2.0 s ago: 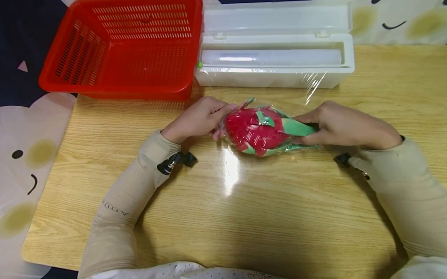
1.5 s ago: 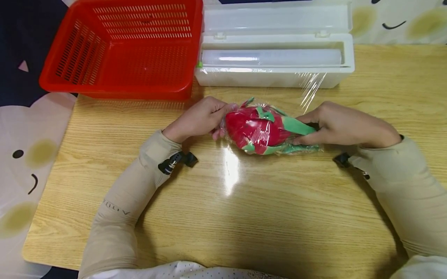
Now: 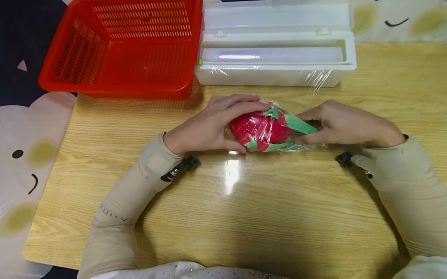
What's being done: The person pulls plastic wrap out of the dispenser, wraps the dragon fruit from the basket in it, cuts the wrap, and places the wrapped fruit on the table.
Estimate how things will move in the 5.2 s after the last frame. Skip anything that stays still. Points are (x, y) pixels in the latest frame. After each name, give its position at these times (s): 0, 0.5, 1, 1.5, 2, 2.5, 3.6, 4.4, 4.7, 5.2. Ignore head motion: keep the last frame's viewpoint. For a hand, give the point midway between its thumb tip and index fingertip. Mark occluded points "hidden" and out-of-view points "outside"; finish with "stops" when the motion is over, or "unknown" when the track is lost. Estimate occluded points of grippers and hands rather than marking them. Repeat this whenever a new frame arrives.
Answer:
red and green dragon fruit: (263, 129) (262, 127) (262, 124) (262, 124) (262, 123) stops
left hand: (259, 132) (257, 129) (257, 125) (257, 123) unknown
right hand: (294, 139) (298, 127) (310, 127) (318, 122) (308, 117) (304, 121) (303, 121) (307, 123) stops

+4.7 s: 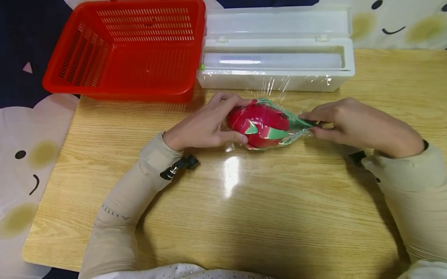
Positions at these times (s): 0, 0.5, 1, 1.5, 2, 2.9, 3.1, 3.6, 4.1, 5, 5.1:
right hand: (308, 127) (308, 126) (306, 123) (305, 119) (305, 119) (304, 121) (303, 122) (303, 122) (310, 119) (265, 141) (264, 140)

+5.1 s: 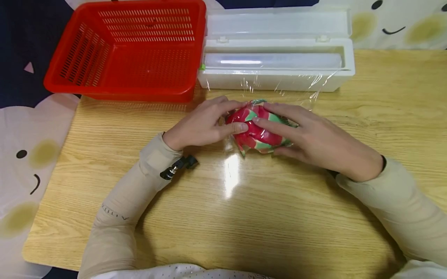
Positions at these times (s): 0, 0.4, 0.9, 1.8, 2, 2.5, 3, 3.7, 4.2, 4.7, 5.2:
clear plastic wrap sheet: (265, 102) (268, 101) (270, 101) stops
left hand: (249, 116) (250, 115) (237, 108) (211, 66) (210, 67) (211, 70) (211, 69) (213, 72) (216, 69) (217, 70) (222, 66)

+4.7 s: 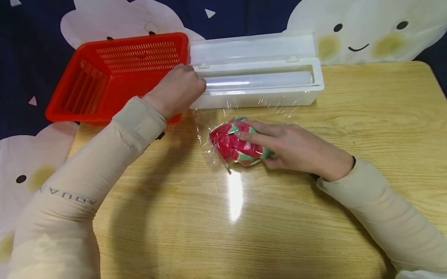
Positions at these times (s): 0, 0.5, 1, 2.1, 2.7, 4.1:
left hand: (199, 91) (203, 87) (208, 85) (213, 86) (216, 87) (225, 87)

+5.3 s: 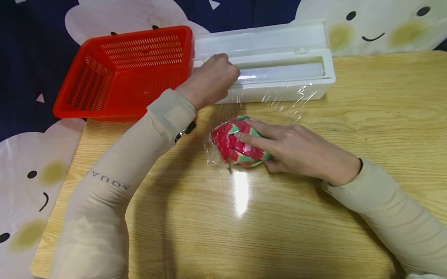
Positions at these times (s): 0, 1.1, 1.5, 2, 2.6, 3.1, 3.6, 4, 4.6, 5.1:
red and green dragon fruit: (242, 143) (245, 143) (245, 145) (244, 144) (244, 145) (244, 146) (244, 147) (245, 147) (244, 150) (246, 152)
clear plastic wrap sheet: (252, 114) (262, 114) (263, 113) (263, 113) (265, 114) (268, 114) (270, 115) (277, 116) (282, 118) (285, 119)
left hand: (235, 80) (264, 77) (274, 76) (283, 73) (288, 73) (298, 72) (302, 71) (314, 68) (328, 69) (337, 69)

